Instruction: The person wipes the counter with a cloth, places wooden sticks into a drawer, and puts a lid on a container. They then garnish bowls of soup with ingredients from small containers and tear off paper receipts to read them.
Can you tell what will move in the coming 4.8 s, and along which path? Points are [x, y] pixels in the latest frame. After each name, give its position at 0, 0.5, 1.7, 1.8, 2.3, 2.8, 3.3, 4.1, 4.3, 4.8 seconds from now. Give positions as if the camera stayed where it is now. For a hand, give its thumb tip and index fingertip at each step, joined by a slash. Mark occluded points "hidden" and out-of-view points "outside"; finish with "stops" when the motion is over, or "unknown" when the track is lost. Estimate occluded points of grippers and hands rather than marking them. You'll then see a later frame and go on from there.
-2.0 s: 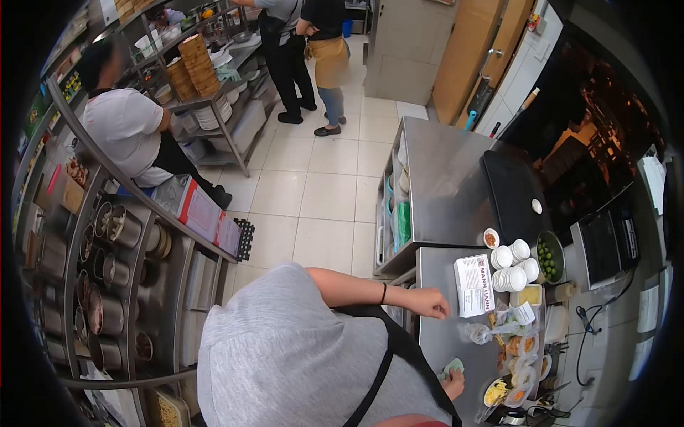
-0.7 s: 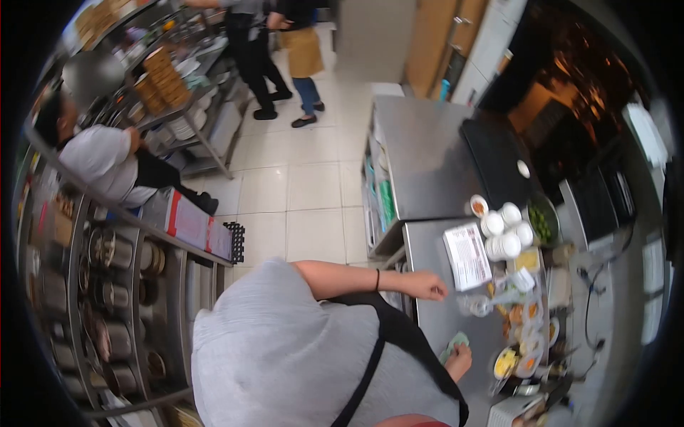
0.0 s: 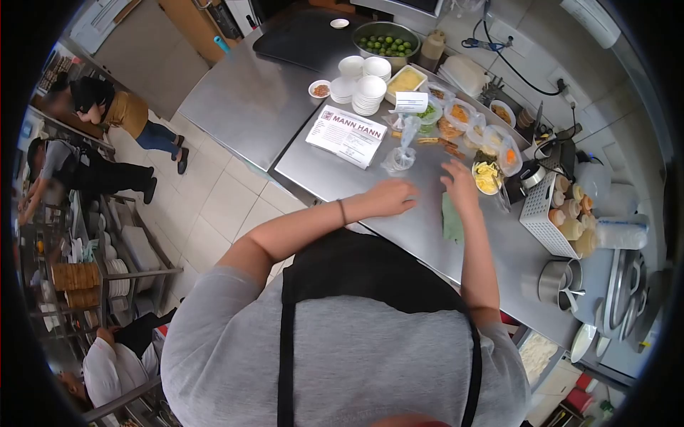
green cleaning cloth: [451, 218] [451, 218] [451, 218] [451, 218] [451, 218] [431, 195] [445, 149] stops
bunch of wooden sticks: [436, 143] [429, 138] [415, 146] [411, 151] [415, 168] [355, 188] [318, 197] [310, 201] [318, 199] [350, 221]
left hand: [412, 201]/[415, 194] [408, 159]/[408, 156] [411, 125]/[420, 130] [409, 129]/[417, 133] [410, 133]/[424, 144] [362, 166]/[367, 171] [322, 173]/[327, 176] [316, 177]/[321, 180] [332, 185]/[335, 188] [369, 210]/[373, 216]
right hand: [446, 178]/[446, 162] [436, 149]/[441, 132] [417, 149]/[423, 150] [426, 146]/[429, 149] [438, 155]/[441, 146] [426, 212]/[419, 194] [419, 115]/[430, 99] [434, 114]/[435, 109] [385, 151]/[383, 148] [390, 190]/[385, 188]

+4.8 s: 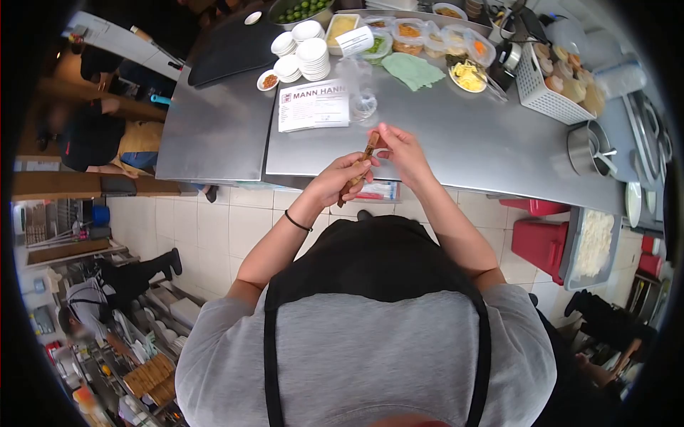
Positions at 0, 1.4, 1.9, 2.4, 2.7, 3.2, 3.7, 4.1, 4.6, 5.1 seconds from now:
bunch of wooden sticks: [355, 178] [422, 187] [338, 164] [318, 164] [319, 166] [332, 201] [342, 203] [343, 219] [389, 252] [397, 255]
wooden stick: [372, 142] [448, 217] [402, 197] [398, 196] [396, 195] [411, 179] hidden hidden hidden hidden
wooden stick: hidden hidden hidden hidden hidden hidden hidden [381, 210] [434, 213] [450, 209]
left hand: [368, 159]/[376, 163] [441, 170]/[446, 167] [351, 143]/[363, 142] [329, 149]/[340, 146] [329, 152]/[341, 149] [345, 194]/[352, 188] [355, 206]/[357, 202] [372, 207]/[375, 201] [397, 251]/[400, 253] [404, 251]/[407, 252]
right hand: [378, 129]/[373, 130] [445, 222]/[447, 220] [409, 205]/[410, 202] [407, 202]/[415, 191] [397, 191]/[410, 186] [410, 177]/[410, 175] [372, 205]/[369, 195] [385, 218]/[387, 215] [434, 219]/[435, 216] [446, 217]/[445, 214]

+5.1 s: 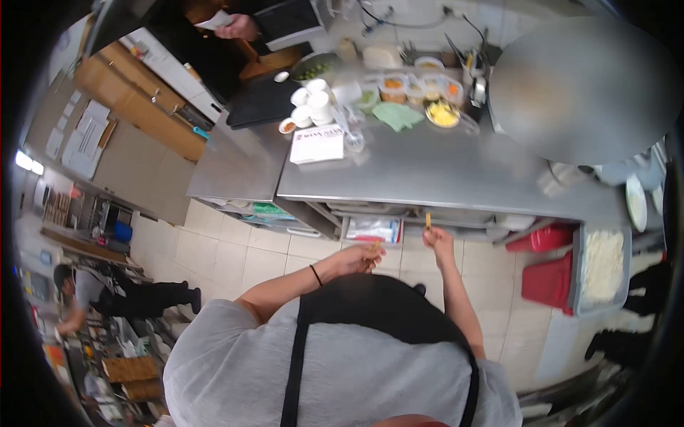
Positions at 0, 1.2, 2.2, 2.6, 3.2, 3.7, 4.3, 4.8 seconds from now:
bunch of wooden sticks: [373, 253] [371, 212] [416, 227] [422, 230] [436, 226] [436, 223] [439, 214] [414, 225]
wooden stick: [429, 222] [466, 224] [491, 233] [502, 223] [513, 220] [515, 218] hidden hidden
left hand: [379, 248]/[383, 251] [376, 207]/[385, 205] [420, 225]/[428, 219] [427, 225]/[433, 220] [440, 223]/[444, 218] [441, 220]/[444, 213] [439, 216]/[444, 208] [419, 229]/[419, 227]
right hand: [424, 230]/[425, 228] [470, 230]/[474, 228] [498, 239]/[506, 222] [505, 230]/[511, 222] [512, 223]/[512, 222] [515, 217]/[515, 215] [471, 225]/[465, 225] [442, 240]/[440, 238]

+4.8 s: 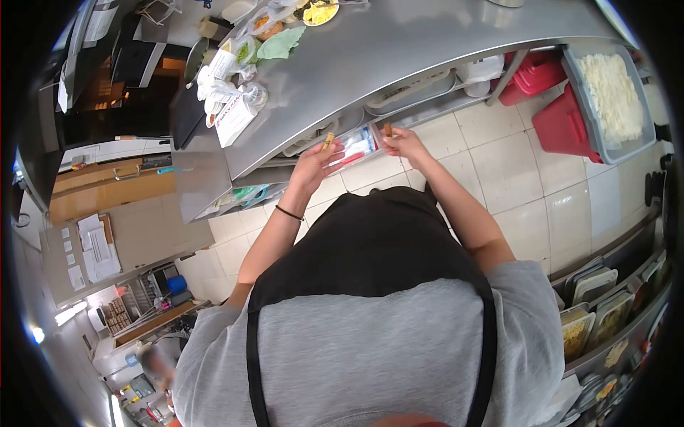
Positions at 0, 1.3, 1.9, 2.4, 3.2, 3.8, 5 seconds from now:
bunch of wooden sticks: [328, 142] [290, 149] [293, 152] [311, 164] [326, 147] [331, 133] hidden
wooden stick: [387, 130] [363, 122] [370, 103] hidden hidden hidden hidden
left hand: [333, 143]/[339, 139] [289, 147]/[301, 141] [288, 158]/[300, 150] [304, 167]/[310, 165] [282, 209]/[279, 204] [275, 204]/[274, 198] [307, 203]/[306, 205]
right hand: [384, 135]/[383, 134] [365, 128]/[376, 100] [370, 108]/[372, 106] [331, 141]/[327, 139] [329, 148]/[330, 125] [331, 136]/[335, 132] [291, 48]/[277, 48]

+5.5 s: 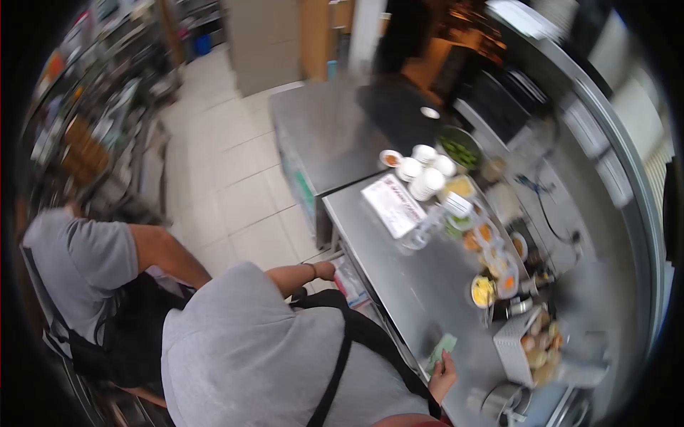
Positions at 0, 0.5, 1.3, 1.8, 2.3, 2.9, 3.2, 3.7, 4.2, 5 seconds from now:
green cleaning cloth: [441, 350] [369, 253] [291, 197] [313, 157] [289, 107] [343, 101] [305, 137] [354, 113] [282, 93] [333, 160]
left hand: [332, 279]/[329, 275] [267, 285]/[263, 285] [257, 239]/[263, 215] [220, 245]/[219, 245] [207, 232]/[204, 237] [220, 204]/[218, 206] [218, 195]/[214, 198] [230, 178]/[228, 180] unknown
right hand: [439, 362]/[443, 349] [363, 260]/[360, 244] [293, 191]/[296, 190] [298, 160]/[305, 146] [277, 109]/[280, 100] [331, 99]/[337, 93] [299, 141]/[302, 129] [344, 108]/[356, 104] [273, 94]/[277, 87] [325, 164]/[336, 156]

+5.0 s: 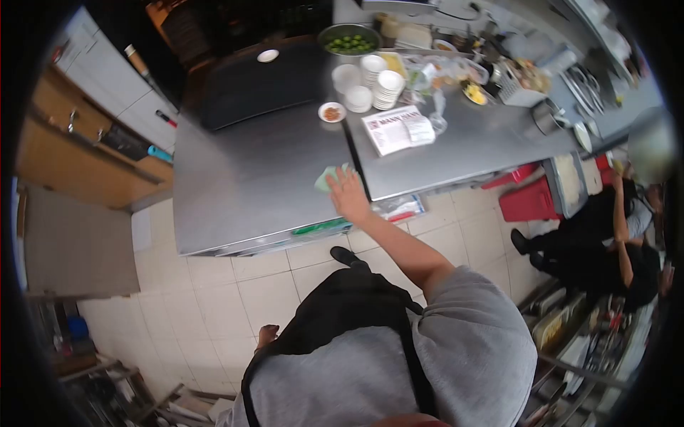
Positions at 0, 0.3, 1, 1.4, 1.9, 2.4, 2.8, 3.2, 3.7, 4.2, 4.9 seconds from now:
green cleaning cloth: [333, 178] [372, 206] [529, 150] [500, 117] [457, 121] hidden hidden hidden hidden hidden hidden
left hand: [277, 327]/[276, 328] [276, 306]/[274, 307] [363, 251]/[359, 252] [361, 263]/[356, 266] [366, 238]/[359, 245] [379, 312]/[375, 315] [371, 339]/[370, 342] [340, 378]/[343, 379] [333, 377]/[338, 379] [264, 372]/[267, 374] [252, 381]/[257, 382]
right hand: [333, 191]/[330, 173] [373, 221]/[368, 206] [529, 146]/[534, 141] [495, 116]/[501, 108] [458, 125]/[454, 113] [438, 78]/[436, 81] [362, 218]/[371, 210] [269, 317]/[271, 316] [181, 310]/[170, 309] [144, 295]/[132, 290] [139, 284]/[120, 274]

